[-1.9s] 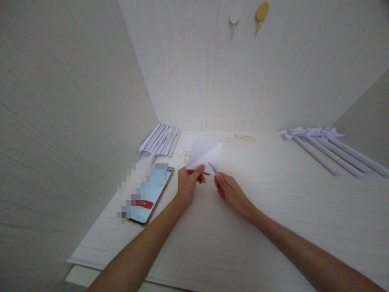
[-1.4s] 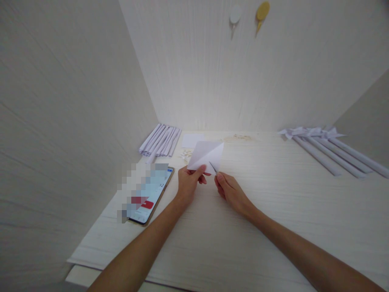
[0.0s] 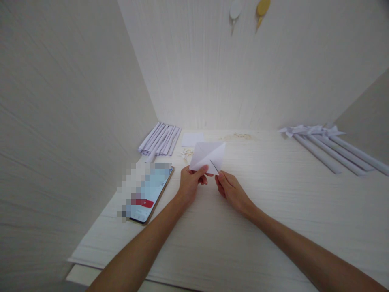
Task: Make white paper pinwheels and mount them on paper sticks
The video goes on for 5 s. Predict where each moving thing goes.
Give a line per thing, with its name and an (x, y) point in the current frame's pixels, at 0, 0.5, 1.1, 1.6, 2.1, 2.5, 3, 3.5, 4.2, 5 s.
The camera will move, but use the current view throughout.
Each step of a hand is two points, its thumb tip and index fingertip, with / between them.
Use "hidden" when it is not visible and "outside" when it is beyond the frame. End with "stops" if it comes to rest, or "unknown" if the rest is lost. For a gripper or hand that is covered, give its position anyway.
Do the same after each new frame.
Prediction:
creased white paper square: (207, 157) (207, 158) (208, 158) (196, 148) (192, 152) stops
left hand: (209, 166)/(208, 172) (210, 166)/(208, 172) (205, 163)/(204, 163) (199, 160)/(198, 167) (201, 160)/(201, 159) (201, 160)/(203, 160) (202, 161)/(201, 160) stops

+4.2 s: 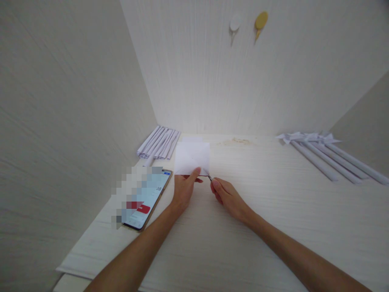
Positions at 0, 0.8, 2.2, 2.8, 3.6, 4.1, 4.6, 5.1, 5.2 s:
creased white paper square: (192, 158) (193, 158) (197, 158) (202, 161) (202, 161) (203, 162) stops
left hand: (201, 168)/(200, 165) (201, 167)/(201, 165) (200, 166)/(203, 168) (206, 170)/(206, 170) (206, 170)/(206, 170) (206, 170)/(207, 170) stops

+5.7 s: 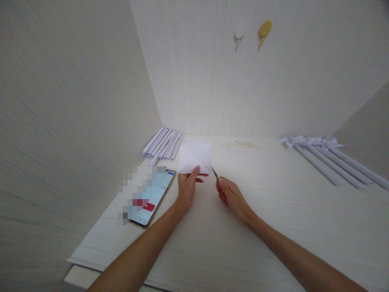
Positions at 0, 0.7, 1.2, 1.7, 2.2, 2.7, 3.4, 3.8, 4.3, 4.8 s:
creased white paper square: (196, 158) (205, 165) (203, 166) (204, 167) (205, 169) (205, 168) (204, 169) (204, 169) (189, 163) (191, 164)
small thread snips: (217, 178) (228, 176) (227, 176) (228, 177) (228, 177) (228, 177) (230, 175) (232, 174) (214, 177) (214, 179)
left hand: (202, 166)/(204, 168) (212, 173)/(210, 174) (211, 174)/(207, 182) (212, 174)/(208, 184) (212, 175)/(208, 182) (213, 175)/(208, 184) (215, 175)/(211, 176) (217, 176)/(214, 176) (202, 166)/(204, 168) (204, 167)/(206, 170)
right hand: (219, 178)/(221, 192) (216, 179)/(218, 185) (215, 183)/(216, 184) (213, 182)/(215, 185) (212, 185)/(214, 186) (212, 182)/(217, 186) (217, 176)/(220, 186) (219, 176)/(220, 184) (215, 179)/(219, 195) (215, 179)/(220, 196)

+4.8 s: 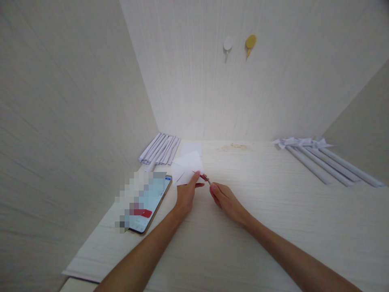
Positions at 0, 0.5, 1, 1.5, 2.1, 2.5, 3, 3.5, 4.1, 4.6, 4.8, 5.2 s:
creased white paper square: (187, 169) (187, 169) (187, 168) (187, 168) (196, 170) (202, 170) (210, 171) (200, 170) stops
small thread snips: (210, 182) (209, 182) (210, 182) (209, 182) (225, 178) (223, 179) (239, 173) (222, 180) stops
left hand: (200, 172)/(202, 174) (200, 172)/(202, 175) (200, 172)/(202, 174) (200, 172)/(201, 174) (206, 176)/(205, 180) (198, 171)/(199, 173) (214, 184)/(213, 181) (209, 177)/(205, 170) (210, 179)/(207, 177) stops
right hand: (211, 183)/(216, 199) (211, 182)/(216, 199) (211, 182)/(216, 198) (210, 183)/(216, 198) (210, 183)/(216, 188) (210, 184)/(220, 191) (225, 172)/(229, 177) (209, 188)/(211, 188) (209, 186)/(214, 188) stops

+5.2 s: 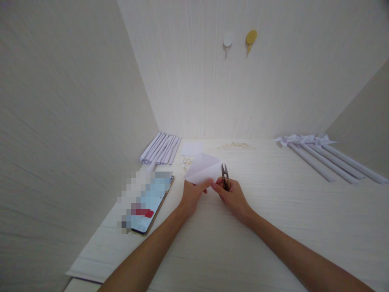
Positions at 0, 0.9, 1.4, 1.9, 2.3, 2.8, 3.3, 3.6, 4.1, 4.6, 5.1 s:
creased white paper square: (204, 169) (196, 169) (185, 165) (187, 166) (188, 166) (189, 166) (185, 167) (198, 169) (204, 169) (200, 169) (199, 170)
small thread snips: (226, 178) (225, 176) (206, 184) (207, 184) (208, 183) (208, 183) (209, 183) (224, 180) (232, 176) (223, 180) (221, 181)
left hand: (213, 179)/(209, 176) (206, 174)/(204, 175) (197, 168)/(197, 169) (199, 170)/(198, 170) (200, 170)/(200, 171) (200, 170)/(199, 171) (197, 169)/(197, 169) (208, 175)/(201, 167) (202, 172)/(203, 175) (209, 175)/(206, 175) (208, 176)/(203, 182)
right hand: (211, 183)/(217, 190) (216, 179)/(213, 184) (208, 186)/(212, 202) (209, 184)/(214, 202) (209, 185)/(214, 202) (210, 185)/(214, 201) (211, 184)/(213, 199) (207, 186)/(212, 186) (217, 178)/(221, 181) (209, 184)/(216, 189) (211, 187)/(214, 193)

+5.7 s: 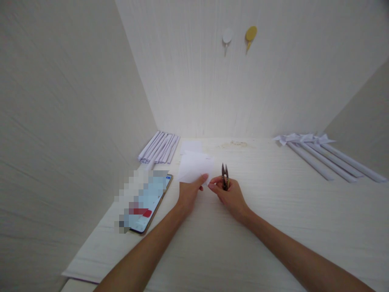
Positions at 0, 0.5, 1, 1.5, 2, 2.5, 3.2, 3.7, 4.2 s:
creased white paper square: (196, 168) (197, 169) (198, 169) (199, 170) (201, 171) (199, 170) (185, 165) stops
small thread snips: (225, 178) (224, 178) (225, 178) (225, 177) (227, 177) (226, 177) (206, 181) stops
left hand: (207, 175)/(202, 175) (207, 175)/(203, 178) (210, 176)/(204, 180) (210, 177)/(208, 176) (211, 179)/(208, 177) (208, 177)/(205, 177) (198, 168)/(197, 167) stops
right hand: (208, 185)/(210, 186) (206, 190)/(210, 187) (207, 185)/(214, 187) (208, 183)/(215, 186) (208, 183)/(216, 187) (211, 181)/(215, 185) (209, 183)/(213, 199) stops

